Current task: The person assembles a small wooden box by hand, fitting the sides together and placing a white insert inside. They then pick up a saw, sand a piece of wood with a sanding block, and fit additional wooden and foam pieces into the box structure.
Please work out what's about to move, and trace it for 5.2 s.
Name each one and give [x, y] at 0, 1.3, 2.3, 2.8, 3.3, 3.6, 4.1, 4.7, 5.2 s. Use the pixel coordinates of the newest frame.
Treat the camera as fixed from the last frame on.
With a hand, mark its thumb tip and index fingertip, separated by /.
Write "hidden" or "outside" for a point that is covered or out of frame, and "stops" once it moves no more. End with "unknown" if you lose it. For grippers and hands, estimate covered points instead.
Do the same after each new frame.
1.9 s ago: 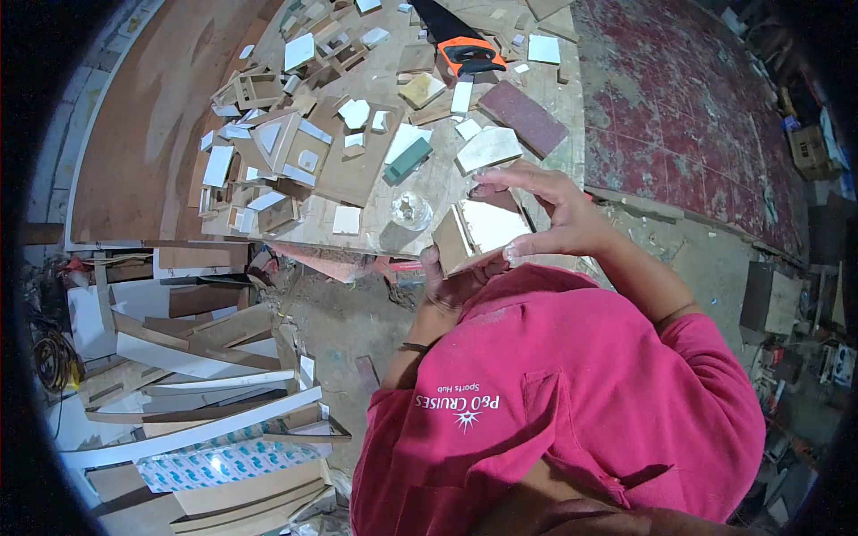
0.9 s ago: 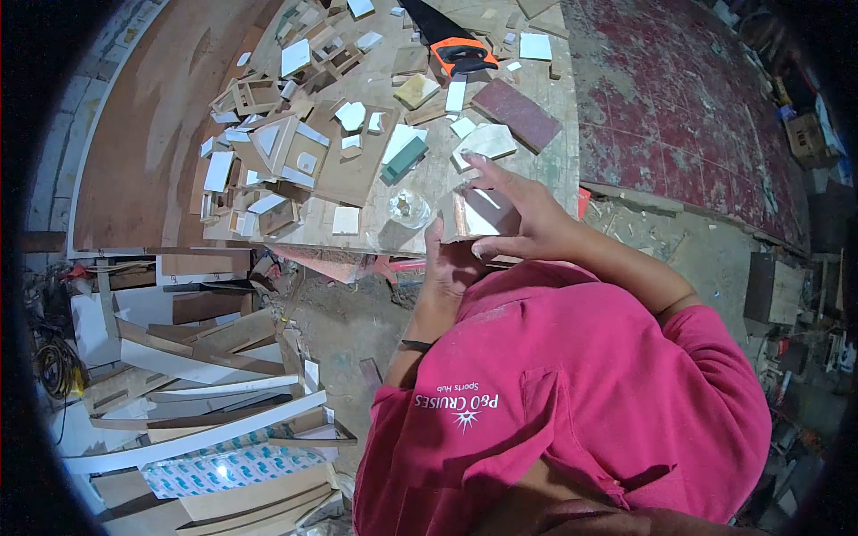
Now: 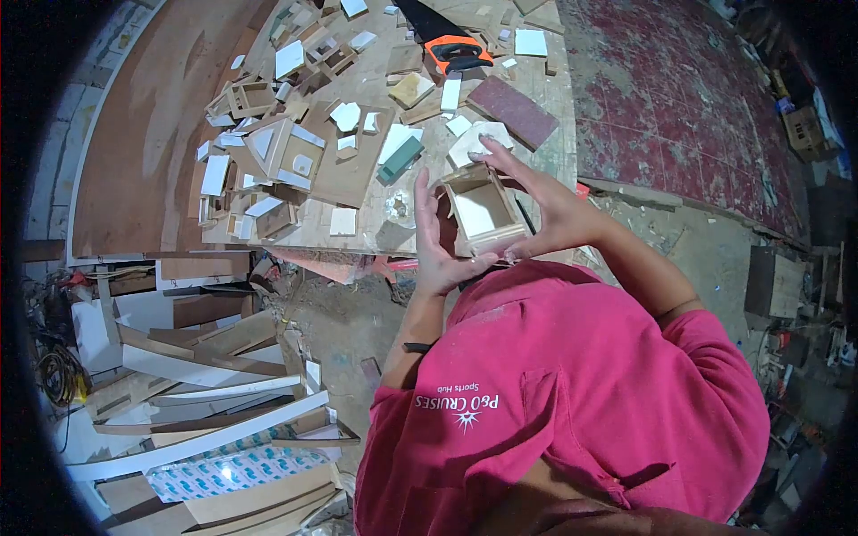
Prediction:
small wooden box with white insert: [483, 210] [496, 230] [493, 232] [486, 214] [495, 193] [500, 182] [539, 139] [568, 143] [521, 202]
left hand: [496, 255]/[427, 168] [511, 254]/[473, 206] [504, 261]/[467, 204] [504, 243]/[487, 216] [509, 245]/[487, 205] [531, 223]/[470, 168] [571, 192]/[469, 119] [601, 198]/[534, 96] [541, 237]/[489, 166]
right hand: [512, 261]/[490, 137] [521, 245]/[499, 197] [516, 250]/[495, 198] [532, 210]/[497, 151] [538, 217]/[515, 115] [557, 208]/[501, 115] [604, 174]/[526, 63] [573, 120]/[552, 42] [543, 108]/[515, 93]

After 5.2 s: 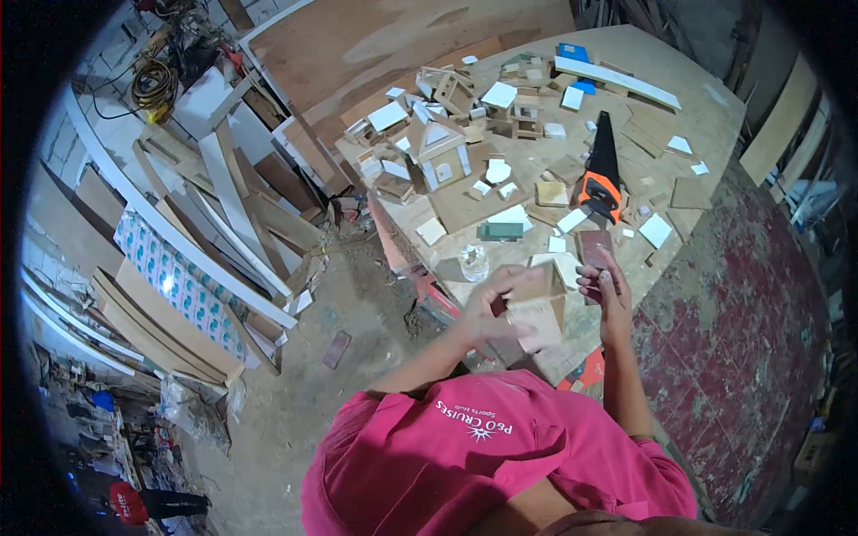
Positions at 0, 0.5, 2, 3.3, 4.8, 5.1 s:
small wooden box with white insert: [536, 308] [393, 258] [341, 155] [357, 148] stops
left hand: [528, 335]/[538, 272] [374, 258]/[397, 233] [339, 156]/[327, 158] [362, 168]/[340, 155] [349, 194]/[348, 191] [367, 204]/[369, 195]
right hand: [604, 271]/[598, 250] [432, 278]/[460, 230] [414, 191]/[436, 167] [420, 266]/[446, 251] [446, 301]/[453, 309] [463, 289]/[499, 266]

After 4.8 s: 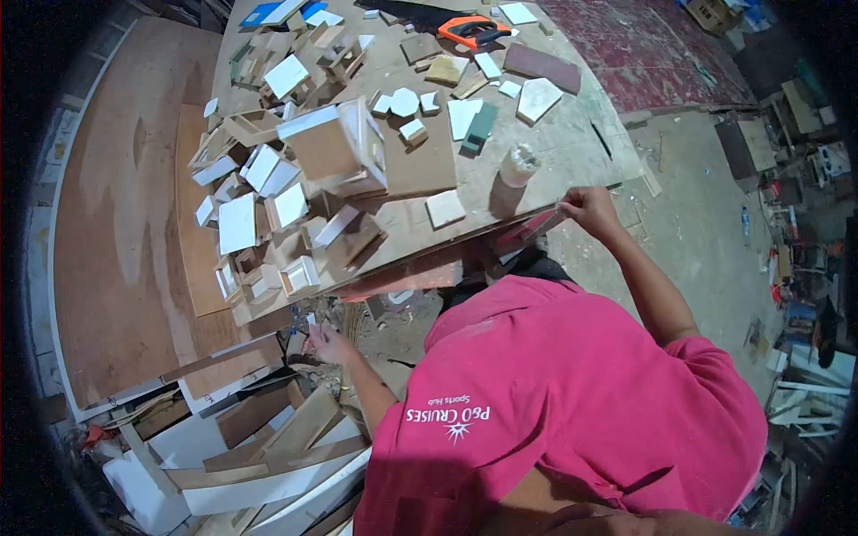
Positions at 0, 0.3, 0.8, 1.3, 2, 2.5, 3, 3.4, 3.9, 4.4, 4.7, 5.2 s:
hand saw with orange handle: [442, 21] [442, 21] [442, 21] [442, 21] [531, 11] [526, 86] [506, 82] stops
clear bottle of white glue: [519, 165] [520, 163] [513, 171] [514, 148] [524, 129] [501, 90] [492, 121] [492, 98] [481, 84] [426, 42] [418, 13] [436, 12]
maroon sanding block: [542, 67] [542, 67] [542, 67] [542, 67] [542, 67] [542, 67] [521, 59] [425, 11] [398, 25] stops
rectangular plywood strip: hidden hidden hidden hidden outside outside outside outside [442, 7] [535, 49] [542, 61] [539, 63]
left hand: [323, 321]/[315, 323] [381, 281]/[364, 275] [533, 178]/[496, 160] [536, 153]/[511, 149] [547, 138]/[521, 134] [508, 89]/[491, 93] [496, 125]/[470, 125] [496, 103]/[470, 105] [483, 89]/[468, 90] [428, 37]/[405, 47] [409, 5]/[412, 14] [445, 5]/[421, 16]
right hand: [558, 210]/[566, 207] [537, 193]/[530, 144] [549, 160]/[525, 141] [516, 79]/[505, 66] [575, 43]/[574, 44] [585, 146]/[575, 133] [545, 76]/[533, 39] [438, 10]/outside [465, 11]/[460, 3] [549, 54]/[543, 46] [555, 67]/[552, 58] [553, 70]/[551, 59]

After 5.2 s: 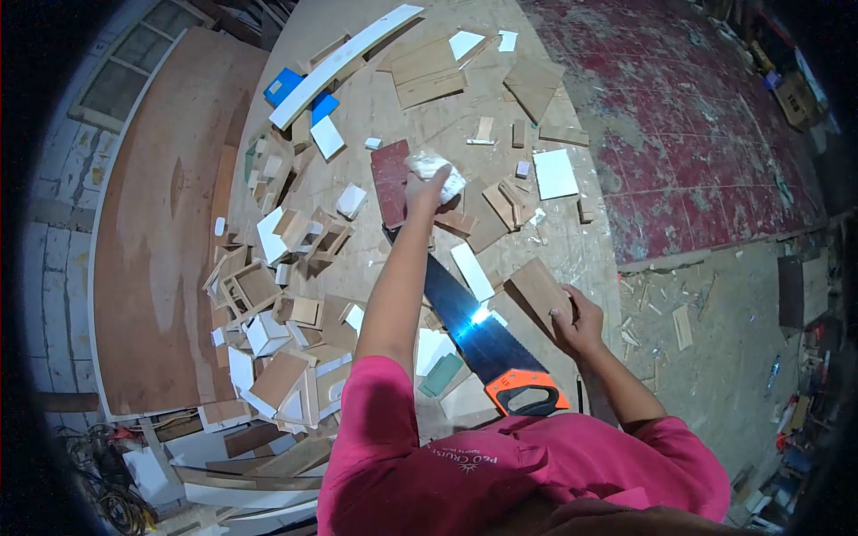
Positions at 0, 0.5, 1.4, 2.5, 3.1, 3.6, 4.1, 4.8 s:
hand saw with orange handle: [483, 338] [483, 338] [485, 339] [508, 282] stops
clear bottle of white glue: [436, 176] [461, 151] stops
rectangular plywood strip: [543, 295] [544, 298] [396, 450] [434, 459] [444, 459] [437, 447] [432, 433] [425, 435]
long green block: [441, 373] [441, 373] [441, 373] [437, 410] [480, 420] [505, 442] stops
square white-faced plywood panel: [432, 348] [432, 348] [432, 348] [432, 348] [432, 348] [433, 353] [473, 361] [487, 402]
left hand: [447, 167]/[424, 169] [476, 221]/[449, 200] [345, 424]/[378, 401] [388, 437]/[414, 415] [404, 430]/[431, 413] [393, 414]/[419, 395] [397, 394]/[418, 381] [467, 404]/[485, 386]
right hand: [556, 311]/[564, 286] [561, 307]/[564, 287] [525, 431]/[515, 412] [467, 400]/[458, 380] [510, 379]/[508, 366] [452, 380]/[443, 345] [487, 390]/[482, 353] [511, 436]/[493, 401]

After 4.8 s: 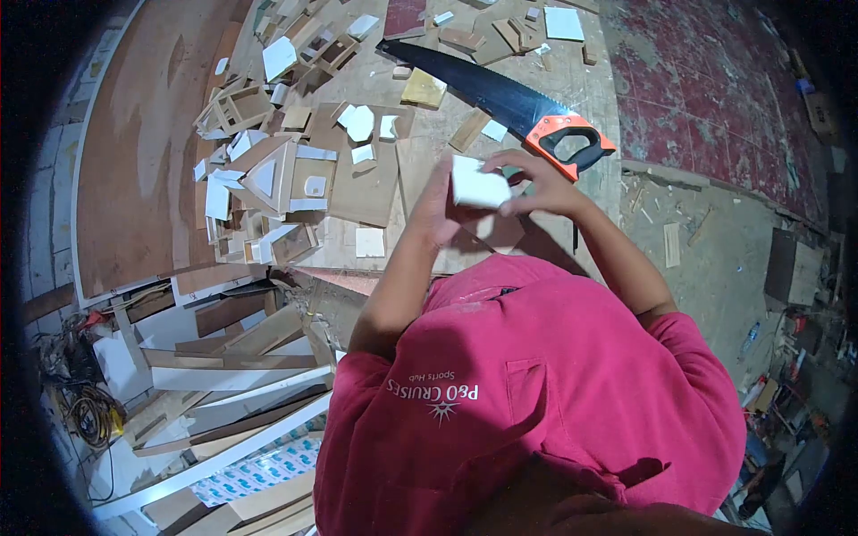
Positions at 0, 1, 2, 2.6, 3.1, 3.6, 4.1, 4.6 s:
long green block: [504, 172] [504, 172] [444, 179] [426, 192] [463, 187] [463, 189] [466, 187] [471, 175]
square white-faced plywood panel: [479, 184] [438, 201] [434, 192] [421, 161] [438, 165] [452, 166] [451, 165] [449, 160]
left hand: [458, 160]/[478, 160] [429, 199]/[439, 186] [415, 172]/[437, 156] [369, 149]/[446, 108] [405, 140]/[479, 121] [436, 147]/[487, 141] [424, 149]/[481, 149] [416, 150]/[477, 152]
right hand: [505, 212]/[487, 171] [537, 175]/[537, 169] [465, 197]/[463, 180] [453, 229]/[449, 181] [502, 207]/[481, 171] [502, 212]/[478, 178] [500, 209]/[479, 176] [494, 201]/[475, 173]

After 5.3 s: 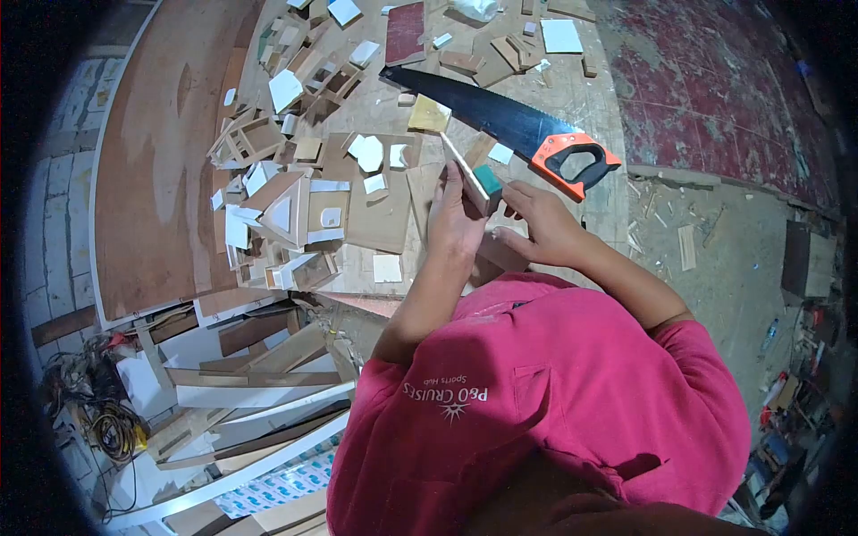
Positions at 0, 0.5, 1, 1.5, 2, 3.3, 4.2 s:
long green block: [487, 182] [499, 199] [512, 217] [512, 190] [500, 198] [515, 204] [531, 192]
square white-faced plywood panel: [464, 172] [472, 181] [467, 181] [466, 194] [478, 209] [487, 211] [495, 200]
left hand: [448, 166]/[462, 160] [458, 180]/[472, 161] [471, 185]/[491, 167] [430, 176]/[472, 157] [440, 174]/[495, 171] [457, 179]/[509, 171] [483, 195]/[487, 179]
right hand: [501, 235]/[496, 189] [516, 185]/[502, 187] [512, 188]/[513, 201] [522, 199]/[508, 186] [511, 214]/[501, 148] [526, 242]/[504, 162] [543, 222]/[529, 153]

